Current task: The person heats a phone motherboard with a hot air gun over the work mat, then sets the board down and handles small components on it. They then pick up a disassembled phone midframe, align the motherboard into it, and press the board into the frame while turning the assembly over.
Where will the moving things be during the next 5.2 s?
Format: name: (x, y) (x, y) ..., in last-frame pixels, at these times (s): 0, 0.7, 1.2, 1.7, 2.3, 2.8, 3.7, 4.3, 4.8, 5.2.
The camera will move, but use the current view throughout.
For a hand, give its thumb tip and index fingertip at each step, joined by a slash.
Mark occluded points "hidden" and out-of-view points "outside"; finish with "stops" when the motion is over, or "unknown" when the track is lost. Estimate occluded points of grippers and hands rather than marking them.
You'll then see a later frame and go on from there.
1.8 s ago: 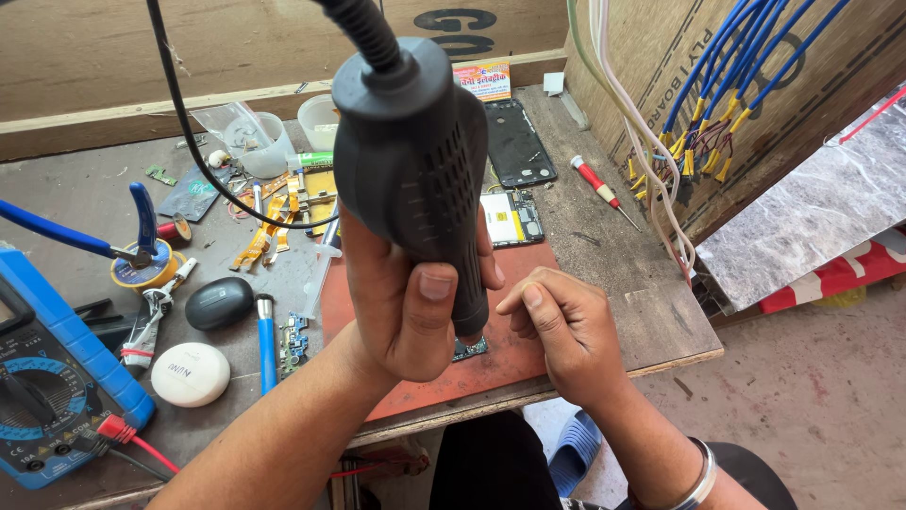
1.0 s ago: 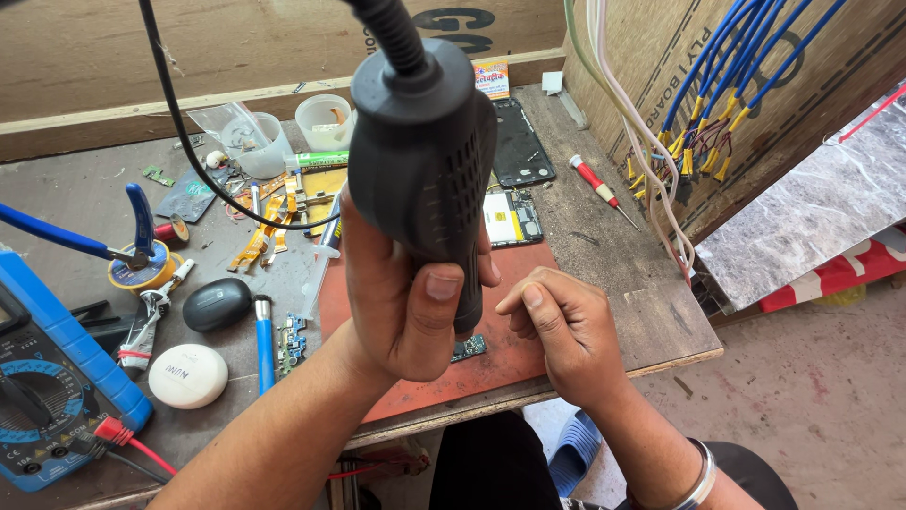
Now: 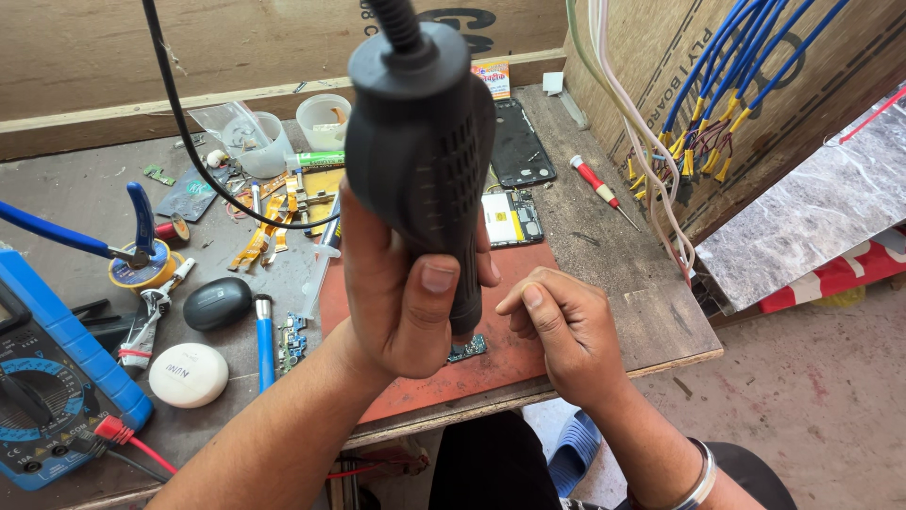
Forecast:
black hot air gun: (429, 173) (451, 177) (442, 173) (430, 177) (435, 190) (447, 173) (423, 171) (428, 166) (429, 153) (439, 163)
left hand: (449, 255)/(417, 152) (457, 258)/(433, 155) (453, 256)/(430, 150) (447, 260)/(419, 160) (453, 271)/(414, 167) (455, 254)/(429, 155) (447, 255)/(405, 153) (447, 251)/(406, 146) (448, 231)/(398, 126) (452, 245)/(413, 134)

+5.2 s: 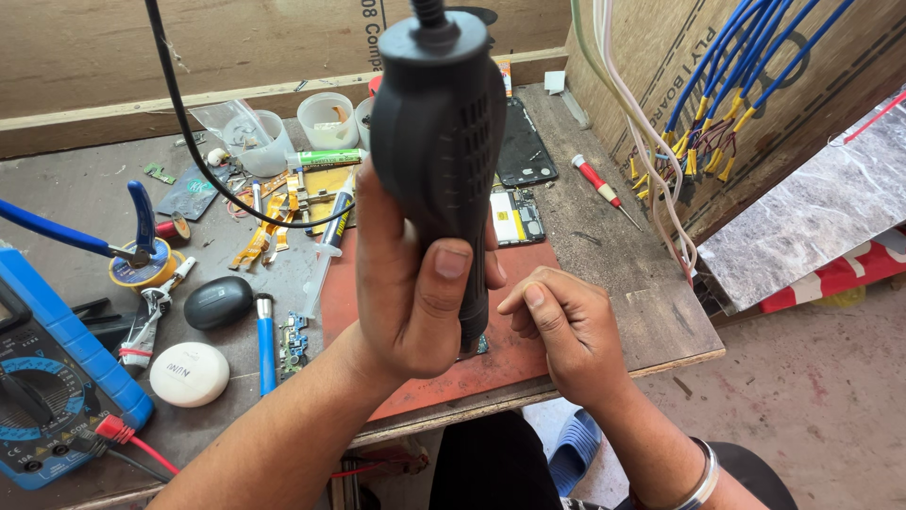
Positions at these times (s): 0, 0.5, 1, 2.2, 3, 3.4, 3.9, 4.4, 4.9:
black hot air gun: (442, 162) (427, 160) (428, 154) (442, 175) (433, 175) (422, 178) (427, 184) (416, 162) (429, 167)
left hand: (454, 244)/(416, 133) (445, 241)/(410, 140) (448, 240)/(397, 131) (456, 258)/(432, 164) (456, 260)/(424, 168) (449, 264)/(396, 152) (455, 271)/(406, 165) (442, 249)/(392, 149) (453, 252)/(416, 156)

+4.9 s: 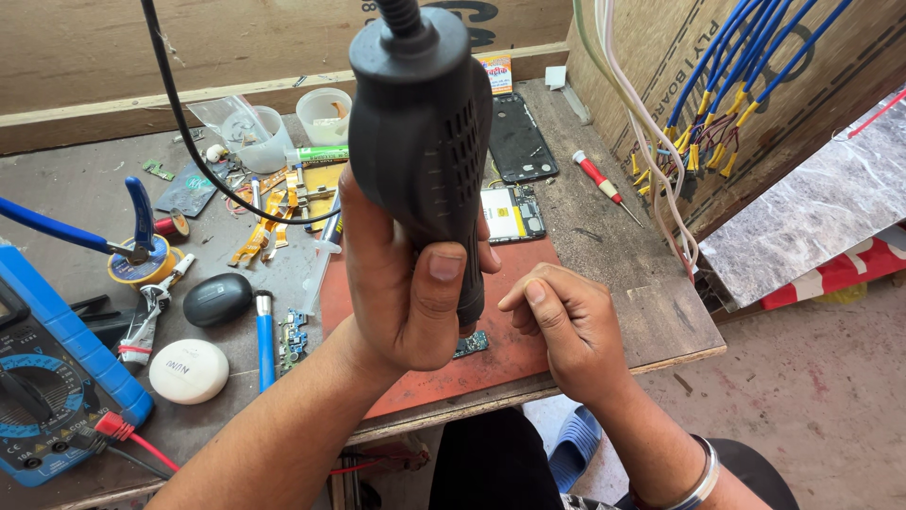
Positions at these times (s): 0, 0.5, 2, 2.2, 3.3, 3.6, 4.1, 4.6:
black hot air gun: (429, 163) (445, 160) (450, 158) (439, 163) (440, 167) (441, 167) (437, 170) (440, 178)
left hand: (452, 248)/(416, 151) (458, 243)/(414, 127) (461, 245)/(426, 139) (457, 251)/(418, 145) (460, 249)/(424, 154) (458, 250)/(425, 156) (457, 252)/(421, 154) (460, 256)/(419, 149)

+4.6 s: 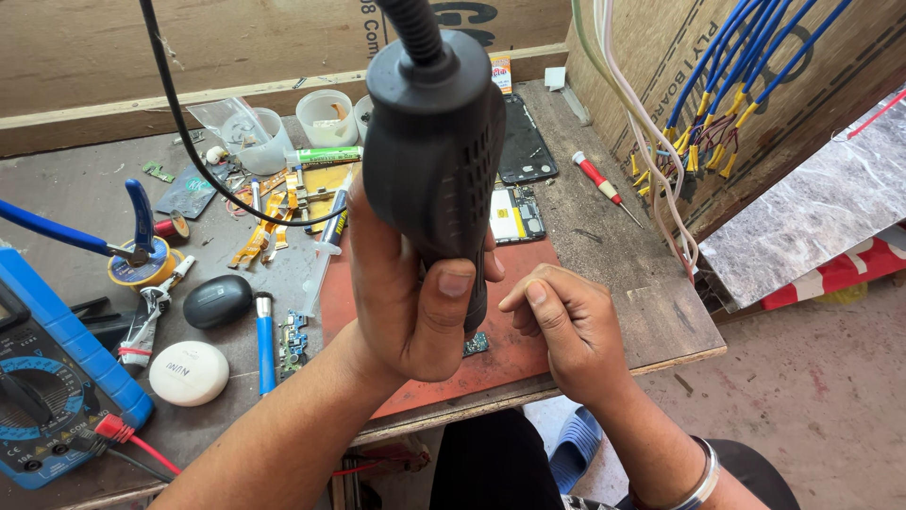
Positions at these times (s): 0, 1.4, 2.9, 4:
black hot air gun: (439, 180) (417, 170) (431, 148) (454, 166)
left hand: (459, 258)/(418, 151) (448, 255)/(391, 151) (448, 235)/(401, 125) (458, 252)/(426, 136)

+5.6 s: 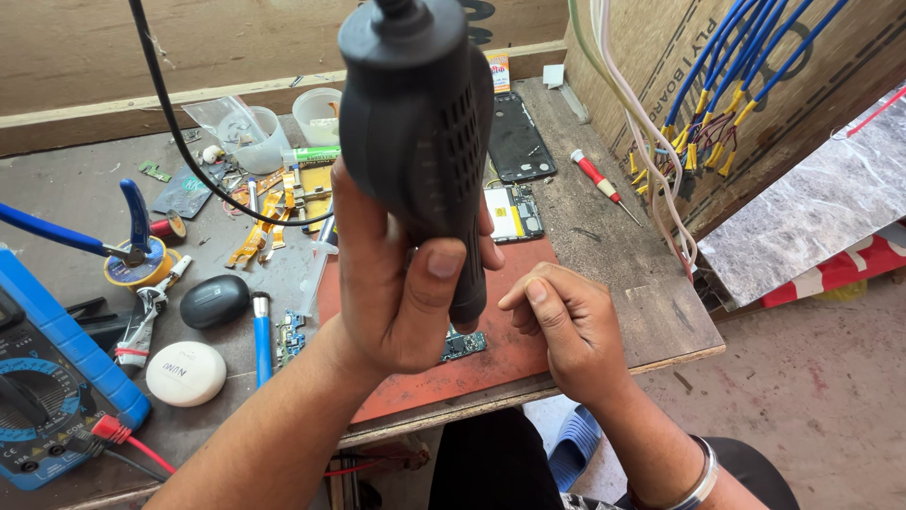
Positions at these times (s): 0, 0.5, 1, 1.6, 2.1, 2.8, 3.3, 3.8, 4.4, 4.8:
black hot air gun: (428, 153) (426, 158) (386, 185) (336, 231) (356, 245) (305, 295) (353, 279) (368, 259) (379, 236) (388, 229)
left hand: (451, 249)/(409, 152) (455, 250)/(415, 150) (421, 273)/(372, 175) (402, 291)/(338, 222) (436, 299)/(359, 226) (397, 326)/(291, 267) (426, 319)/(341, 250) (435, 310)/(352, 235) (444, 294)/(366, 216) (452, 285)/(375, 210)
right hand: (534, 281)/(511, 308) (534, 280)/(511, 308) (527, 279)/(505, 304) (523, 268)/(503, 292) (515, 257)/(502, 279) (516, 251)/(503, 271) (510, 253)/(497, 266) (506, 272)/(492, 264) (502, 280)/(488, 266) (502, 283)/(489, 269)

